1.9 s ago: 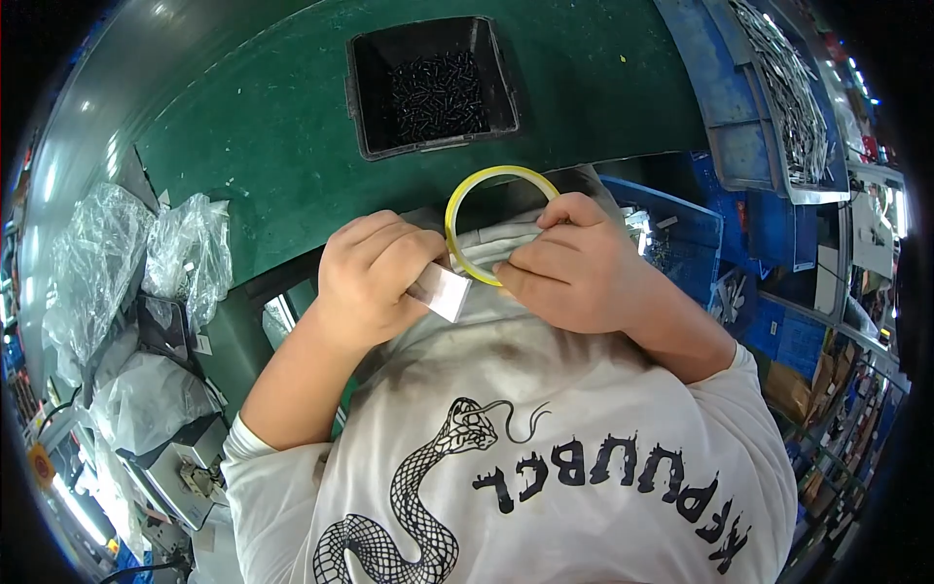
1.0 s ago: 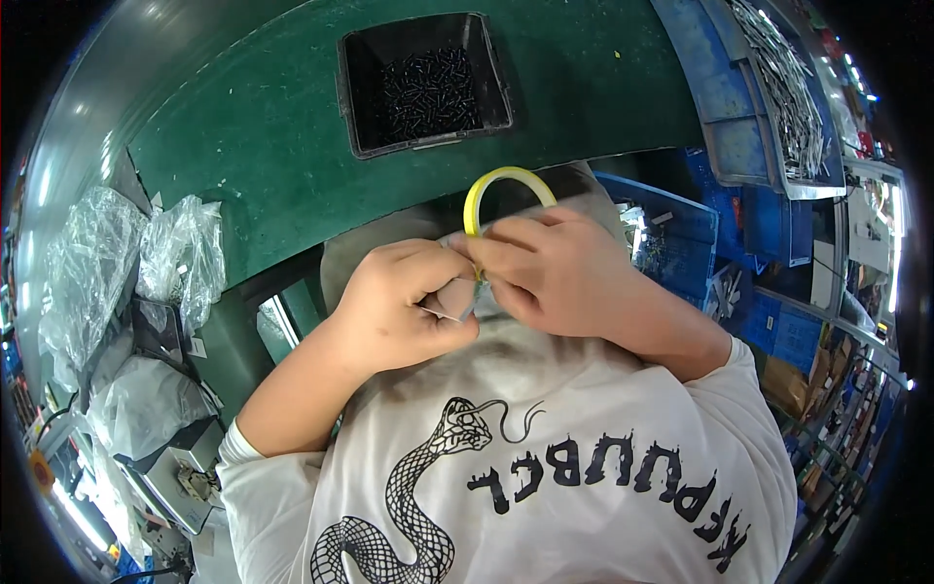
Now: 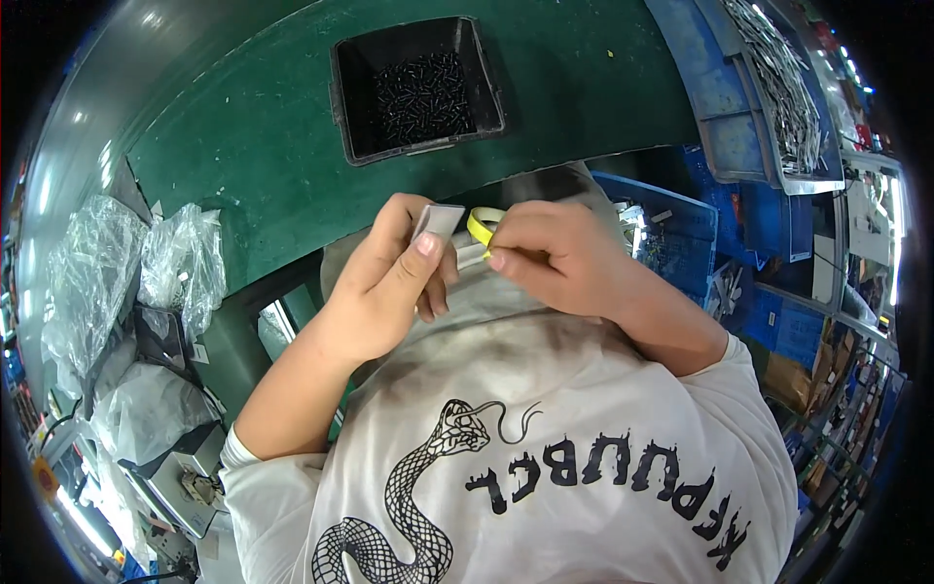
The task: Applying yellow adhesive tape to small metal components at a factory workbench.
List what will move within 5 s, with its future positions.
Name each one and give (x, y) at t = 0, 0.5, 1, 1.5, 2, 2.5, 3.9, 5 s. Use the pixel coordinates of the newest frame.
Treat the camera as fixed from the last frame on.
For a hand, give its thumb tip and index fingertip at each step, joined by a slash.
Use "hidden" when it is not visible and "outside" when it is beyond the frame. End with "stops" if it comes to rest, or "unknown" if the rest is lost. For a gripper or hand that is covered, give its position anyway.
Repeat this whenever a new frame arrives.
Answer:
yellow tape roll: (493, 229) (506, 215) (502, 211) (514, 232) (506, 214) (498, 207) (503, 214) (513, 203)
flat metal strip: (430, 241) (457, 252) (456, 254) (444, 254) (435, 242) (426, 241) (427, 236) (417, 251)
left hand: (434, 232)/(444, 233) (459, 252)/(464, 248) (462, 257)/(461, 246) (475, 271)/(442, 205) (447, 252)/(432, 189) (434, 236)/(436, 192) (444, 248)/(427, 184) (415, 216)/(435, 194)
right hand: (495, 264)/(499, 258) (496, 244)/(504, 242) (491, 239)/(502, 238) (488, 249)/(478, 203) (514, 250)/(489, 215) (507, 245)/(470, 205) (519, 245)/(481, 212) (521, 242)/(484, 201)

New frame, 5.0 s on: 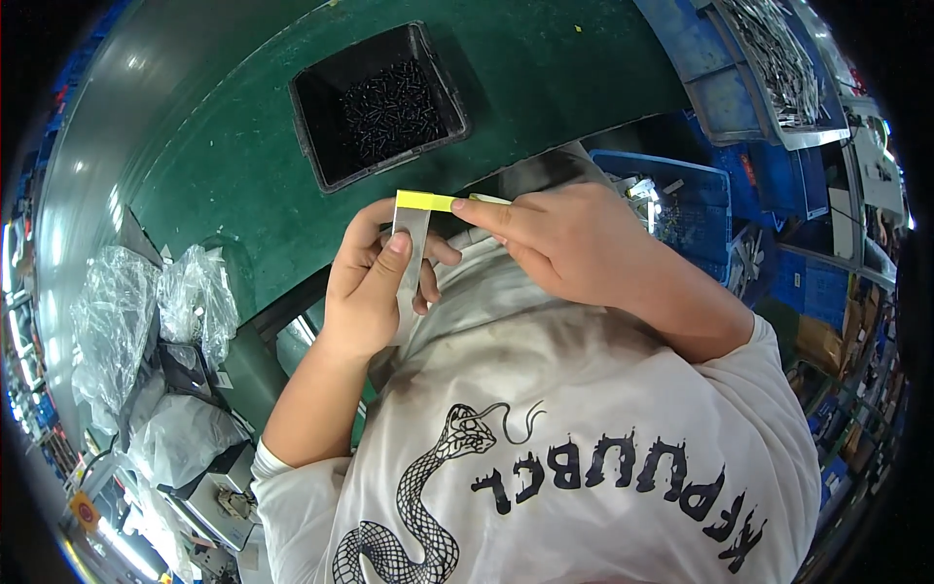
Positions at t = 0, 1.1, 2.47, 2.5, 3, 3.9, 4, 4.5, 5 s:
yellow tape roll: (492, 203) (480, 55) (527, 75) (528, 74) (540, 74) stops
flat metal strip: (407, 263) (425, 183) (366, 276) (370, 285) (542, 262) (821, 111) hidden hidden hidden
left hand: (398, 230)/(417, 204) (396, 74)/(400, 95) (357, 145)/(371, 145) (364, 152)/(378, 143) (558, 227)/(577, 155) (461, 268)/(469, 262) (469, 277)/(476, 271) (470, 272)/(475, 265) (476, 281)/(481, 271)
right hand: (510, 240)/(465, 204) (510, 92)/(445, 79) (523, 130)/(480, 99) (523, 132)/(483, 98) (508, 316)/(468, 272) (809, 110)/(809, 105) (795, 95)/(793, 90) (776, 102)/(777, 103) unknown

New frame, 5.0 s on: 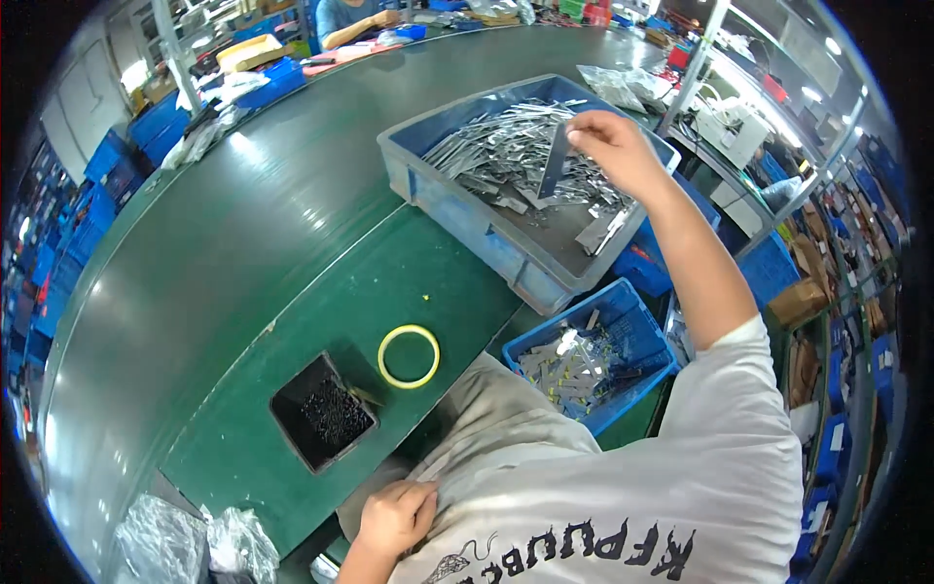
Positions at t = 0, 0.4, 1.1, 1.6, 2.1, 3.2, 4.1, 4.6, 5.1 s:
yellow tape roll: (409, 356) (409, 356) (417, 373) (419, 448) (419, 446) (405, 459) (420, 448) stops
flat metal strip: (555, 161) (419, 477) (394, 473) (394, 478) (397, 480) (383, 483) (401, 494) (393, 485) (389, 488)
left hand: (433, 495)/(433, 487) (428, 491)/(406, 470) (388, 468)/(399, 462) (389, 477)/(400, 474) (394, 479)/(404, 477) (381, 464)/(401, 481) (391, 474)/(402, 464) (409, 481)/(376, 460) (381, 475)/(382, 469)
right hand: (571, 139)/(566, 133) (439, 467)/(425, 461) (433, 400)/(433, 392) (446, 469)/(444, 455) (444, 468)/(442, 454) (429, 477)/(420, 466) (443, 467)/(415, 460) stops

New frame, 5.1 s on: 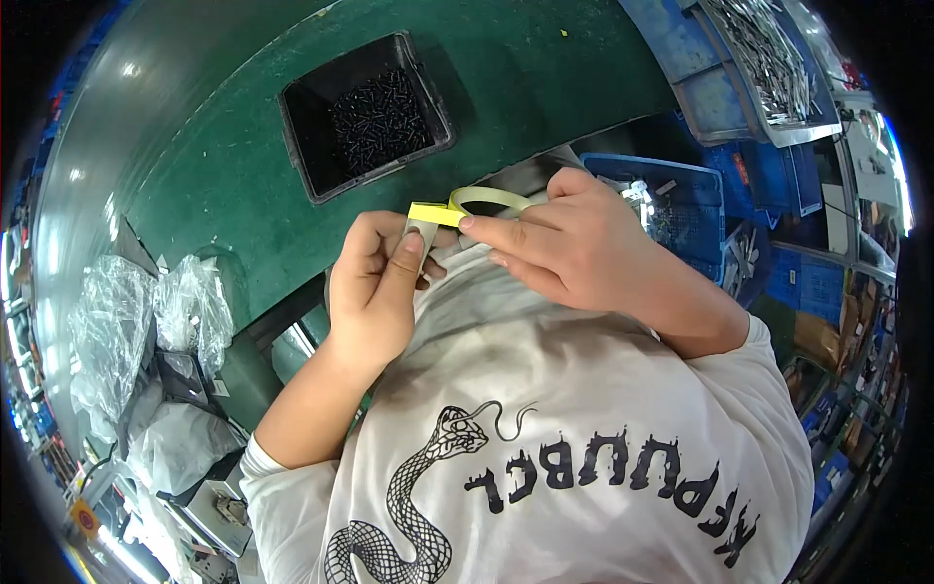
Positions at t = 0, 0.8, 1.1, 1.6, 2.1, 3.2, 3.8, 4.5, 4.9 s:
yellow tape roll: (492, 210) (491, 209) (491, 221) (456, 84) (437, 72) (516, 86) stops
flat metal strip: (416, 258) (413, 276) (417, 303) (418, 203) (420, 185) (388, 293) (555, 255) (785, 104) hidden
left hand: (412, 235)/(416, 228) (406, 236)/(415, 229) (429, 241)/(433, 246) (391, 101)/(392, 140) (390, 82)/(392, 117) (319, 174)/(376, 181) (585, 227)/(594, 216) (460, 276)/(464, 240) (461, 277)/(461, 247)
right hand: (505, 257)/(469, 227) (500, 255)/(466, 224) (507, 257)/(464, 243) (489, 108)/(449, 101) (458, 91)/(432, 83) (522, 143)/(501, 93) (537, 288)/(535, 254) (779, 112)/(786, 110) (734, 96)/(734, 95)

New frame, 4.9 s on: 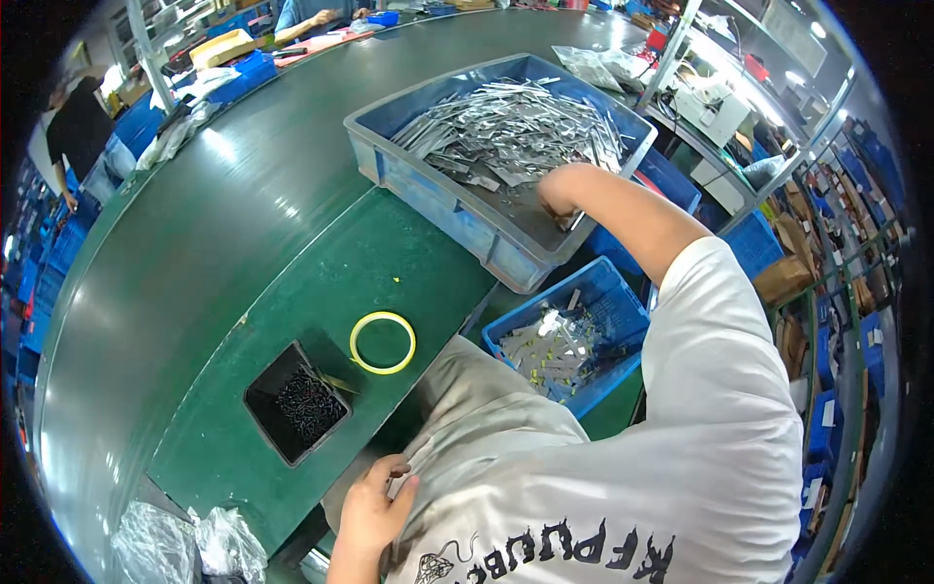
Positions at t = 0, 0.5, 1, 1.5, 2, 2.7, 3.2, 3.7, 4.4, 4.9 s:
yellow tape roll: (382, 342) (382, 342) (382, 342) (408, 377) (400, 432) (400, 437) (402, 438) (399, 445) (400, 437) (402, 431)
flat metal strip: hidden (495, 145) (402, 449) (370, 469) (375, 467) (376, 469) (377, 469) (372, 473) (384, 494) (376, 482)
left hand: (409, 480)/(400, 461) (406, 477)/(396, 462) (407, 478)/(402, 460) (359, 459)/(373, 461) (373, 466)/(386, 463) (376, 461)/(392, 463) (375, 459)/(392, 454) (376, 459)/(395, 460) (394, 471)/(374, 452) (373, 467)/(376, 463)
right hand: (550, 209)/(553, 206) (519, 128)/(518, 124) (401, 453)/(400, 444) (424, 401)/(421, 390) (425, 456)/(422, 440) (423, 460)/(416, 449) (424, 458)/(415, 448) (422, 466)/(414, 456) (420, 460)/(386, 444) (428, 459)/(394, 453)

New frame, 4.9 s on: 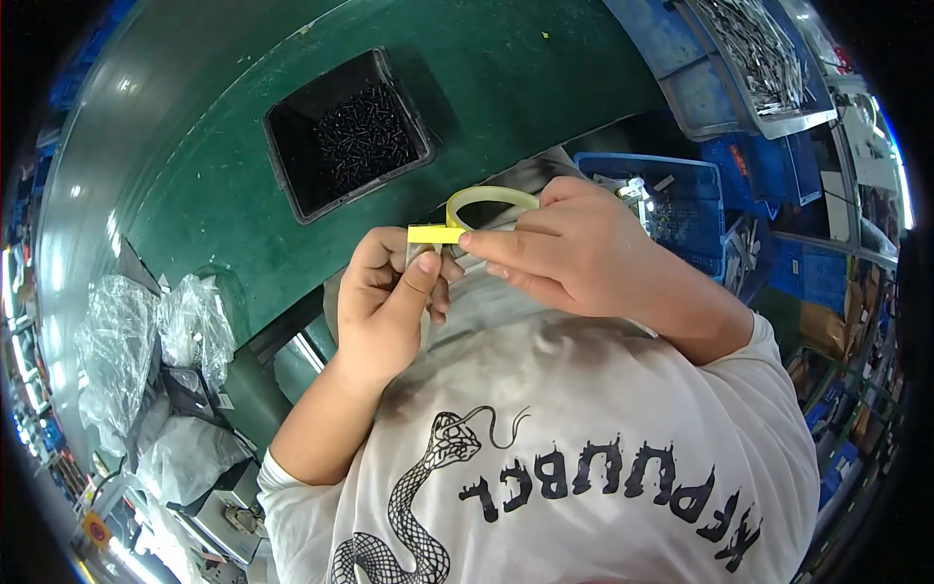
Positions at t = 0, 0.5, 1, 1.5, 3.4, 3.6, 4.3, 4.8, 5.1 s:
yellow tape roll: (493, 216) (496, 218) (491, 215) (500, 215) (417, 91) (437, 84) (503, 72) (514, 72) (514, 72)
flat metal strip: (420, 277) (423, 271) (424, 266) (421, 276) (392, 204) (389, 205) (359, 234) (502, 248) (569, 269)
left hand: (426, 254)/(431, 249) (458, 276)/(419, 234) (431, 257)/(425, 220) (412, 252)/(435, 227) (358, 88)/(369, 131) (365, 91)/(369, 129) (301, 114)/(335, 143) (514, 238)/(518, 221) (559, 332)/(589, 237)
right hand: (507, 269)/(470, 243) (502, 270)/(472, 241) (498, 271)/(466, 239) (507, 262)/(471, 233) (435, 107)/(412, 105) (447, 115)/(413, 108) (495, 123)/(462, 105) (506, 308)/(497, 279) (579, 265)/(570, 248)

